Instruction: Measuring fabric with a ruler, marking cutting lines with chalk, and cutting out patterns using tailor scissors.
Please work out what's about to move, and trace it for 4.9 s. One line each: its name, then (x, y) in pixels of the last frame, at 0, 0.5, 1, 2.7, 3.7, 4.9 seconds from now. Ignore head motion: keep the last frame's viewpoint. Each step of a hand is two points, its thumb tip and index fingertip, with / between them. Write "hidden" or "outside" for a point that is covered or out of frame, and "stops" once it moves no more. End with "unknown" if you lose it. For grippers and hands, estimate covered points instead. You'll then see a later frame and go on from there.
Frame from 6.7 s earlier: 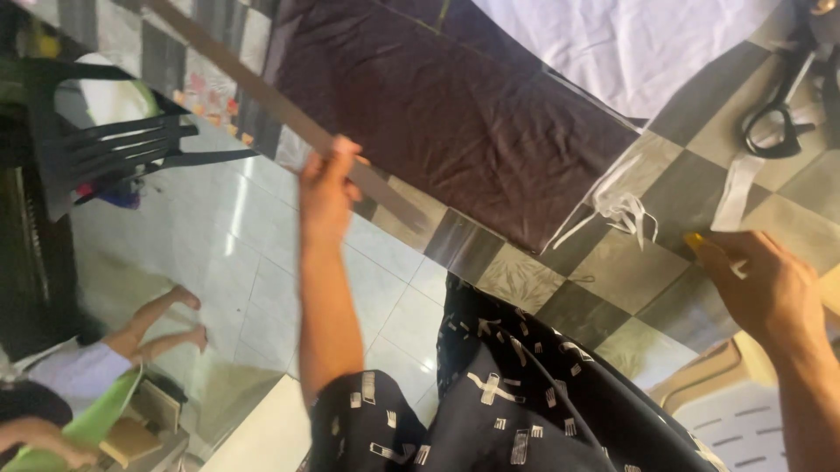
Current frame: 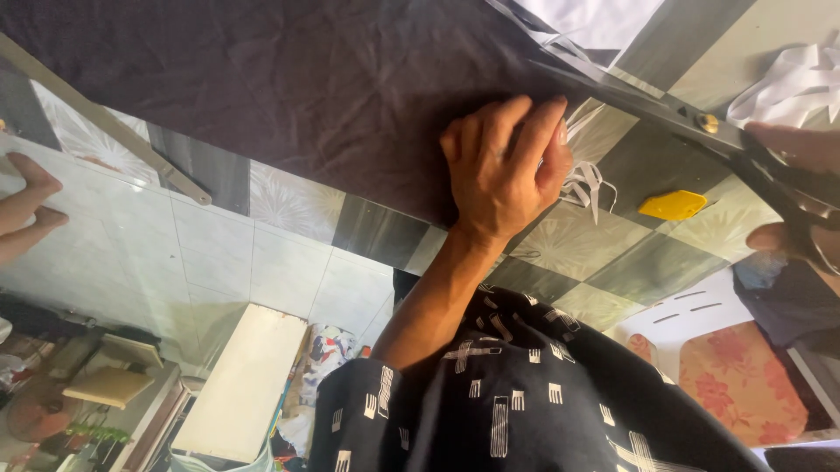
black-handled tailor scissors: hidden hidden (653, 84) (531, 18) (556, 23) (497, 127)
left hand: (560, 127)/(559, 102) (555, 126)/(559, 99) (548, 124)/(559, 103) (548, 126)/(550, 108) (384, 127)/(392, 96) outside

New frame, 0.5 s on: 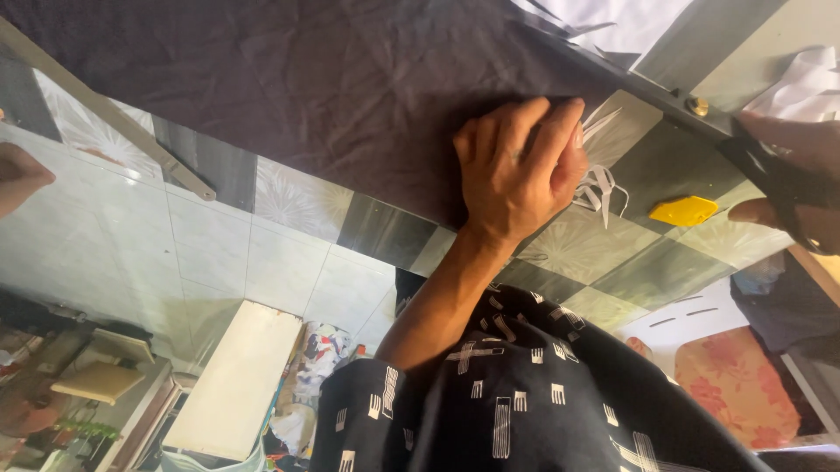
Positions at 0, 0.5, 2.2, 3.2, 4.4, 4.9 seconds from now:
black-handled tailor scissors: hidden (665, 91) (552, 21) (572, 27) (508, 130) (523, 131)
left hand: (573, 130)/(578, 103) (565, 128)/(577, 107) (565, 130)/(569, 112) (406, 127)/(415, 96) outside outside

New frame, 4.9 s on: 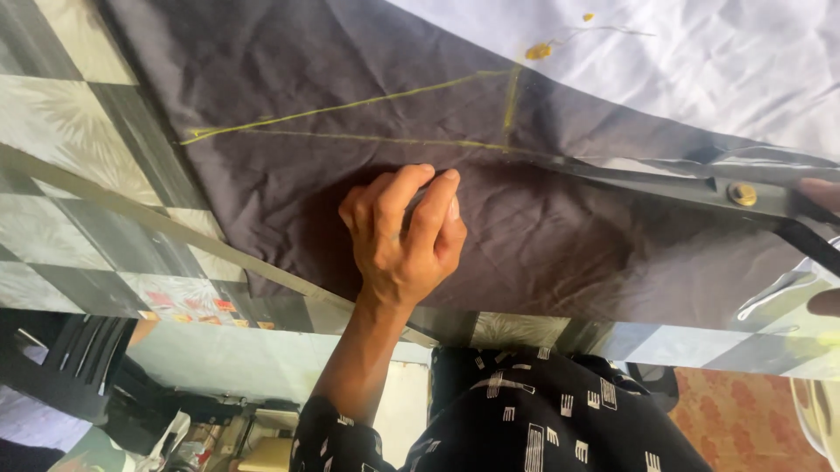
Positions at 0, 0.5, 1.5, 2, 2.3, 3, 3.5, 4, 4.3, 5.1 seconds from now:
black-handled tailor scissors: (703, 212) (719, 207) (677, 234) (660, 247) (647, 254) (604, 260) (577, 268) (557, 269) (543, 270) (572, 270)

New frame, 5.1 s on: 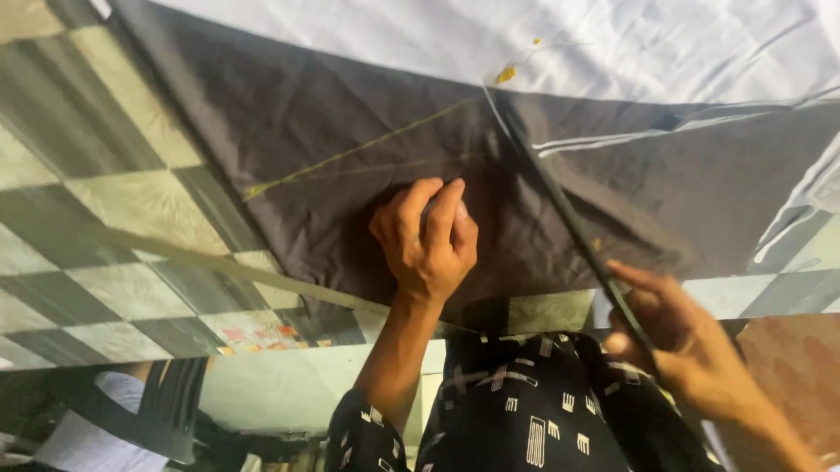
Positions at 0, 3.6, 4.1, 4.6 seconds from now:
black-handled tailor scissors: (584, 246) hidden (418, 60) outside
left hand: (456, 202)/(459, 186) (482, 200)/(486, 197) (504, 201)/(500, 199) (466, 241)/(461, 246)

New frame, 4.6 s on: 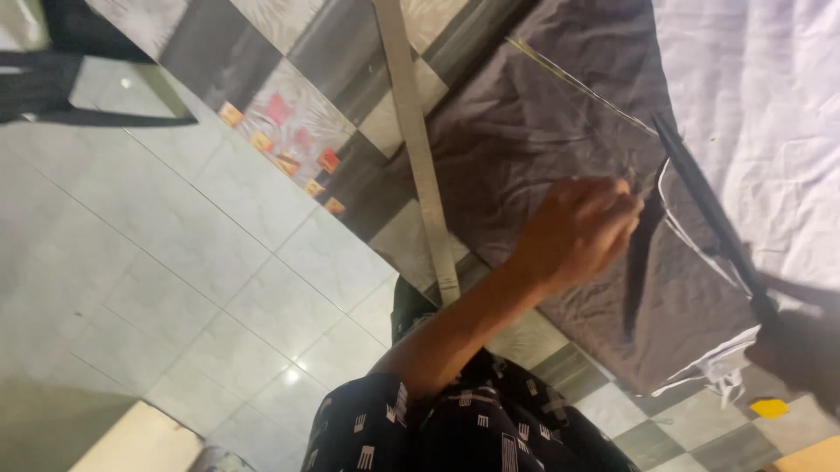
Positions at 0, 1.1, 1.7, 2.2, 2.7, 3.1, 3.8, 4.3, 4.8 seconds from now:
long metal ruler: (400, 72) outside outside stops
black-handled tailor scissors: (724, 233) (450, 377) (451, 368) (348, 312) (344, 239) (348, 229) (353, 222) (376, 202) (376, 201)
left hand: (619, 210)/(625, 207) outside (504, 57)/(485, 53) (419, 125)/(415, 122) (387, 171)/(383, 169) (382, 171)/(382, 167) stops
right hand: (735, 358)/(742, 310) (410, 446)/(445, 404) (417, 433)/(449, 390) (306, 367)/(338, 331) (283, 293)/(331, 267) (284, 273)/(340, 248) (285, 259)/(346, 239) (312, 240)/(364, 220) (307, 231)/(362, 217)

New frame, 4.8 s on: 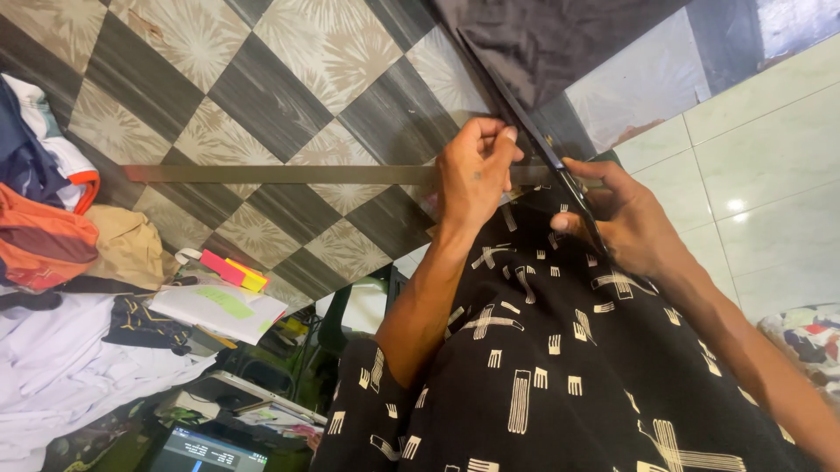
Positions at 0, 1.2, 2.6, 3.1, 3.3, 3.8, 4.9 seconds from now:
black-handled tailor scissors: (543, 147) (529, 120) (499, 81) (476, 52) (479, 50) outside outside
narrow dark fabric strip: (499, 110) (477, 74) (463, 61) (457, 57) (457, 56) (454, 45) outside
left hand: (509, 132)/(511, 130) (477, 107)/(481, 98) (472, 109)/(476, 101) (470, 107)/(472, 105) (472, 107)/(472, 106) (472, 109)/(471, 98) (449, 106)/(456, 98)
right hand: (547, 233)/(557, 165) (548, 205)/(548, 152) (519, 158)/(526, 112) (490, 135)/(501, 80) (502, 131)/(510, 83) (470, 85)/(480, 43) outside

